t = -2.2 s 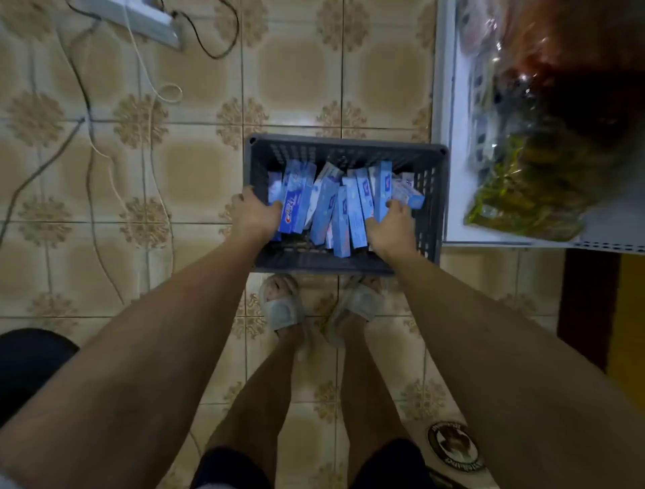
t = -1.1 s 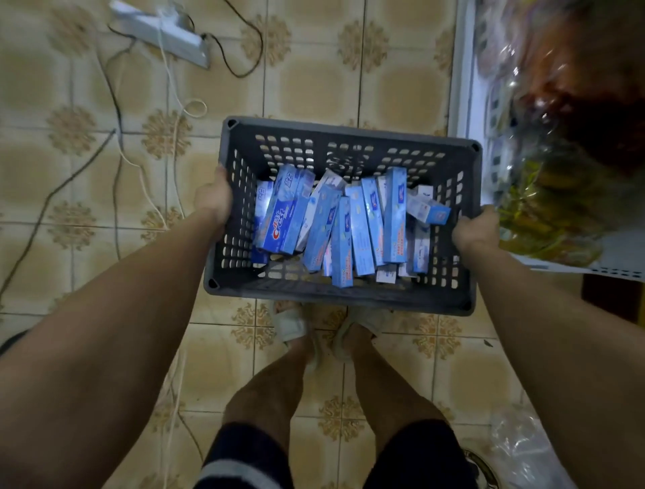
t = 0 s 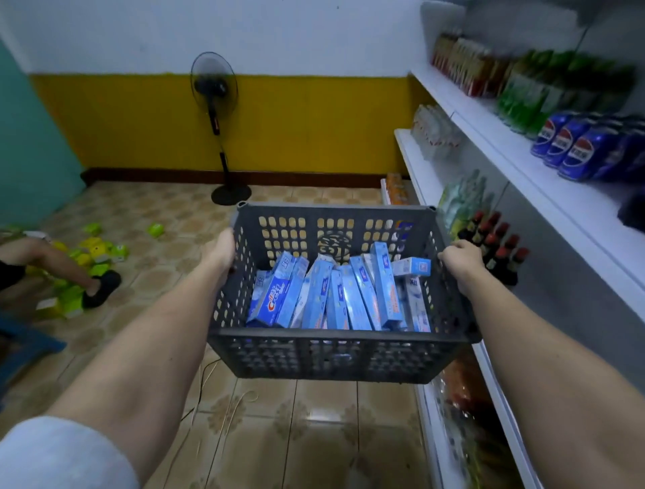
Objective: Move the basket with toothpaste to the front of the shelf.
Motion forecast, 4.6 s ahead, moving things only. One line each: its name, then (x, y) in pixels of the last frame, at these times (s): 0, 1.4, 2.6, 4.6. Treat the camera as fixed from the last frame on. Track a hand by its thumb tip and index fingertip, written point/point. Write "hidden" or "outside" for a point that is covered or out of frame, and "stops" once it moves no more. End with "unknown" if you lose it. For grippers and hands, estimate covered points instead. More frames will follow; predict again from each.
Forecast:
dark gray plastic basket: (341, 294) (344, 164) (336, 131) (369, 203)
left hand: (227, 229)/(240, 247) (290, 126)/(290, 145) (310, 105)/(311, 115) (373, 184)/(374, 185)
right hand: (447, 255)/(450, 245) (392, 142)/(393, 143) (371, 123)/(374, 127) (372, 208)/(377, 211)

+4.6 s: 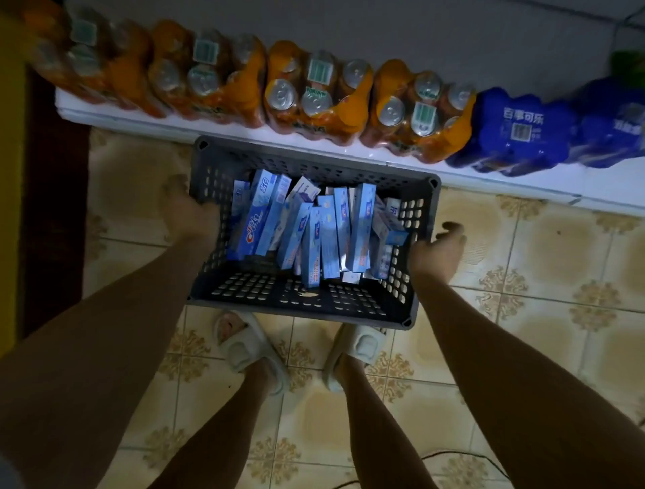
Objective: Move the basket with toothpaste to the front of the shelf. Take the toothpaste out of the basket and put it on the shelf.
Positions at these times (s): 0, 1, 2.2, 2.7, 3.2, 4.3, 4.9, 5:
left hand: (209, 199)/(200, 189) (359, 249)/(358, 250) unknown
right hand: (422, 251)/(436, 229) (356, 268)/(360, 253) unknown

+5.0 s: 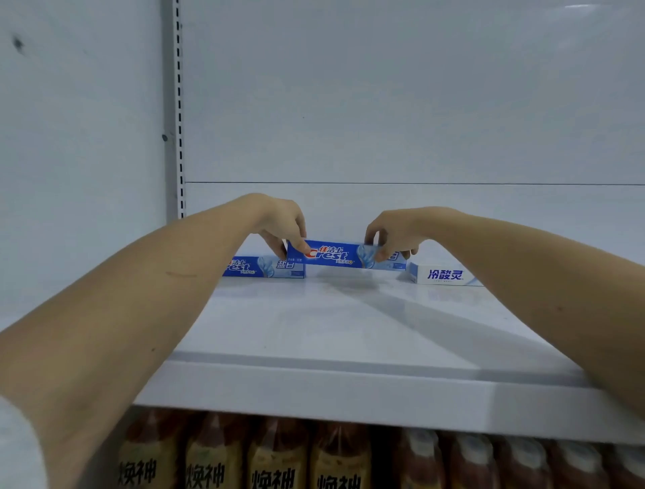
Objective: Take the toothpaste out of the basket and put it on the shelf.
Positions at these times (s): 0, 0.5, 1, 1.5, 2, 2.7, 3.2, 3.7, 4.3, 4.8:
blue Crest toothpaste box: (347, 255) (364, 270) stops
left hand: (313, 254)/(304, 243) (317, 263)/(326, 255) (317, 251)/(324, 251) (334, 211)/(322, 217) (385, 179)/(384, 230) outside outside outside outside unknown
right hand: (380, 259)/(372, 247) (395, 264)/(386, 258) (395, 253)/(388, 248) (395, 222)/(400, 219) (585, 245)/(500, 259) unknown

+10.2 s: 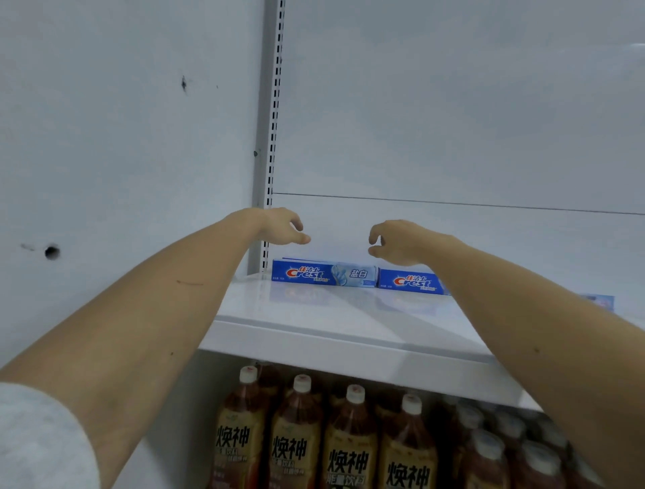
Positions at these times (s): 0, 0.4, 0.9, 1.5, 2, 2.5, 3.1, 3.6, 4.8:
left hand: (312, 239)/(299, 230) (325, 191)/(322, 216) (404, 203)/(409, 237) outside outside outside unknown
right hand: (370, 245)/(372, 240) (459, 197)/(430, 225) outside/(556, 259) outside outside outside unknown

